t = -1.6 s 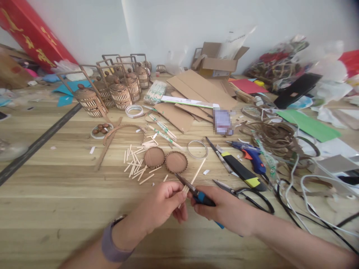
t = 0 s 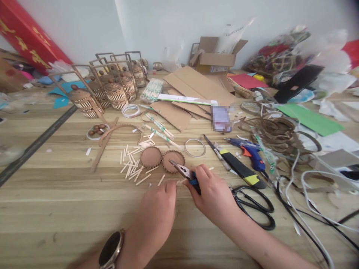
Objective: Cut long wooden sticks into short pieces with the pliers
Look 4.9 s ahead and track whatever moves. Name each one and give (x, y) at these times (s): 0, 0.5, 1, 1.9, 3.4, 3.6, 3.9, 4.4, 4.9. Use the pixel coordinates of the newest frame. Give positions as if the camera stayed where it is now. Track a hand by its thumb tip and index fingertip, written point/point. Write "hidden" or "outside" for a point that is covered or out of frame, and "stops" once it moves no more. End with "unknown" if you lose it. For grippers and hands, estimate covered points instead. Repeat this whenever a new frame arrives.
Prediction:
blue-handled pliers: (192, 179) (193, 178) (197, 189) (196, 182) (202, 200) (202, 200) (202, 200) stops
partly cut wooden stick: (186, 180) (185, 180) (186, 192) (179, 177) (191, 187) stops
bunch of short stick pieces: hidden hidden (178, 185) (174, 186) (182, 200) stops
left hand: (166, 191)/(173, 190) (168, 191)/(176, 196) (183, 184)/(183, 195) (186, 182)/(183, 192) (194, 196)/(193, 207) (195, 197)/(194, 209) (194, 197)/(192, 211) (191, 191)/(188, 207) (190, 192)/(189, 207)
right hand: (188, 179)/(190, 178) (190, 179)/(191, 180) (191, 191)/(183, 185) (184, 186)/(181, 167) (197, 214)/(193, 212) (198, 216)/(193, 215) (198, 213)/(196, 216) unknown

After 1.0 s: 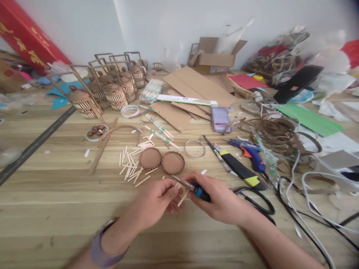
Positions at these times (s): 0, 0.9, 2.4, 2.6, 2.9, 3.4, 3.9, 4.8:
blue-handled pliers: (197, 191) (196, 184) (203, 203) (202, 203) (202, 202) (201, 203) (200, 204) (216, 170)
partly cut wooden stick: (186, 194) (179, 179) (191, 189) (192, 189) (192, 188) (190, 188) (191, 188) (179, 170)
bunch of short stick pieces: (177, 188) (174, 188) (182, 201) (183, 201) (183, 199) (181, 199) (182, 198) (171, 194)
left hand: (183, 186)/(183, 198) (186, 184)/(183, 194) (194, 198)/(193, 210) (195, 200)/(194, 212) (194, 199)/(192, 214) (190, 193)/(188, 209) (190, 194)/(189, 209) (173, 178)/(174, 189)
right hand: (191, 193)/(183, 187) (184, 188)/(180, 168) (197, 218)/(193, 215) (198, 219)/(193, 218) (198, 216)/(196, 219) unknown

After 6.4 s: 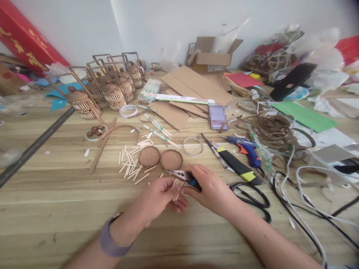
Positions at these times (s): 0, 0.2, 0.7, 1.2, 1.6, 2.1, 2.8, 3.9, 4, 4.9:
blue-handled pliers: (191, 180) (192, 183) (190, 184) (187, 184) (197, 173) (174, 140) (203, 164) (194, 197) (195, 197) (214, 203)
partly cut wooden stick: (179, 188) (178, 188) (169, 196) (169, 196) (169, 196) (181, 198) (160, 171) hidden hidden hidden
bunch of short stick pieces: (176, 188) (174, 185) (164, 173) (150, 164) (153, 165) (147, 168) (147, 168) hidden hidden hidden
green-printed clear chopstick wrapper: (158, 133) (158, 133) (158, 133) (158, 133) (158, 133) (158, 132) (166, 136) (164, 176) (164, 178) (178, 184)
long wooden chopstick: hidden hidden hidden hidden hidden hidden (164, 138) (159, 175) (159, 177) (162, 175)
long wooden chopstick: hidden hidden hidden hidden hidden hidden (165, 141) (160, 177) (159, 179) (162, 178)
left hand: (189, 185)/(185, 194) (185, 179)/(184, 189) (172, 173)/(172, 180) (146, 167)/(148, 169) (152, 168)/(154, 163) (171, 198)/(178, 202) (161, 172)/(167, 171) (143, 152)/(144, 174) (139, 150)/(141, 162) (139, 150)/(144, 155)
right hand: (183, 187)/(183, 179) (180, 188)/(180, 175) (178, 189)/(180, 178) (189, 185)/(183, 182) (196, 174)/(189, 168) (176, 144)/(175, 141) (189, 166)/(194, 170) (183, 201)/(188, 204) (185, 205)/(188, 206) (202, 207)/(207, 213)

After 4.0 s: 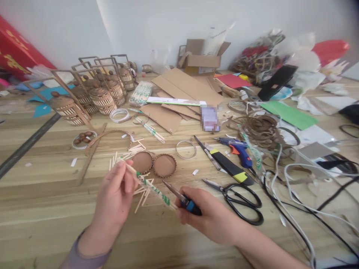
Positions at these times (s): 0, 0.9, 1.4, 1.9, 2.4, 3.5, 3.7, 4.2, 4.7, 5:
blue-handled pliers: (188, 204) (208, 208) (321, 155) (197, 201) (178, 202) (193, 184) (185, 195) (182, 197) (188, 189) (184, 208)
green-printed clear chopstick wrapper: (154, 189) (169, 195) (277, 136) (255, 145) (255, 145) hidden hidden hidden hidden hidden
long wooden chopstick: (150, 185) (154, 184) (161, 195) (172, 212) (173, 218) (182, 176) (160, 166) (158, 167) (143, 155) (158, 163)
long wooden chopstick: (150, 188) (154, 186) (161, 198) (174, 208) (178, 215) (181, 197) (181, 197) stops
left hand: (129, 158)/(131, 171) (130, 158)/(134, 164) (138, 162)/(143, 166) (158, 171)/(160, 177) (157, 171)/(160, 176) (182, 198)/(186, 210) (171, 182)/(171, 191) (172, 186)/(173, 190) (163, 179)/(164, 186) (170, 187)/(173, 195)
right hand: (179, 213)/(182, 214) (196, 213)/(201, 219) (299, 150)/(303, 156) (190, 202)/(199, 204) (172, 209)/(179, 212) (172, 188)/(179, 180) (162, 210)/(170, 182) (166, 211)/(166, 186) (168, 201)/(178, 194) (171, 209)/(169, 213)

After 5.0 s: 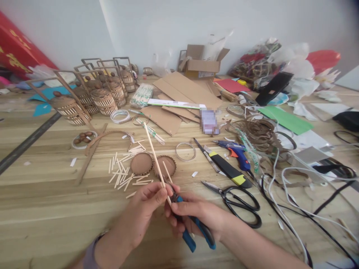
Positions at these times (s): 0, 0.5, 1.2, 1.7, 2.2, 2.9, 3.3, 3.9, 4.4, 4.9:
blue-handled pliers: (183, 209) (192, 184) (186, 196) (209, 213) (196, 214) (196, 214) (196, 215) (196, 215) (194, 211) (193, 211)
long wooden chopstick: (158, 164) (143, 157) (165, 166) (179, 180) (186, 190) (187, 190) (187, 190) (188, 188) (186, 187) (185, 187)
long wooden chopstick: (178, 197) (181, 180) (182, 183) stops
left hand: (170, 188)/(172, 196) (161, 176)/(163, 181) (173, 189)/(176, 193) (182, 204)/(182, 211) (189, 218)/(189, 225) (189, 218)/(189, 228) (187, 218)/(189, 226) (188, 217)/(187, 227) (185, 208)/(178, 231) (184, 207)/(181, 225)
right hand: (171, 209)/(168, 214) (177, 195)/(178, 190) (176, 210)/(175, 196) (210, 231)/(204, 226) (200, 240)/(190, 230) (202, 244)/(192, 232) (206, 242)/(194, 230) (208, 238)/(193, 232) (206, 244)/(187, 226) (204, 239)/(189, 227)

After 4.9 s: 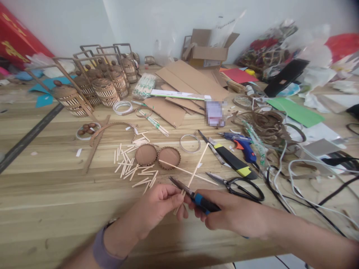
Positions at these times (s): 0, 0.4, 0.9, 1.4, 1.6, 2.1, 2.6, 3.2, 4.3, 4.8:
blue-handled pliers: (199, 200) (199, 200) (203, 189) (184, 176) (184, 176) (183, 179) (194, 181) (186, 189) (180, 186) (214, 197)
long wooden chopstick: (192, 177) (195, 175) (174, 141) (194, 160) (196, 162) (200, 166) (193, 172) (187, 178) (174, 162) (180, 168)
left hand: (192, 196)/(188, 213) (194, 196)/(190, 208) (171, 173)/(172, 183) (168, 182)/(172, 191) (163, 184)/(172, 191) (167, 187)/(173, 190) (179, 176)/(178, 186) (186, 190)/(182, 202) (181, 183)/(180, 180) (185, 184)/(184, 188)
right hand: (210, 226)/(194, 214) (212, 224)/(197, 215) (201, 202)/(197, 200) (183, 176)/(177, 171) (184, 177)/(180, 173) (184, 180)/(184, 178) (190, 184)/(184, 185) (185, 195)/(168, 170) (170, 193)/(170, 165) (210, 210)/(203, 206)

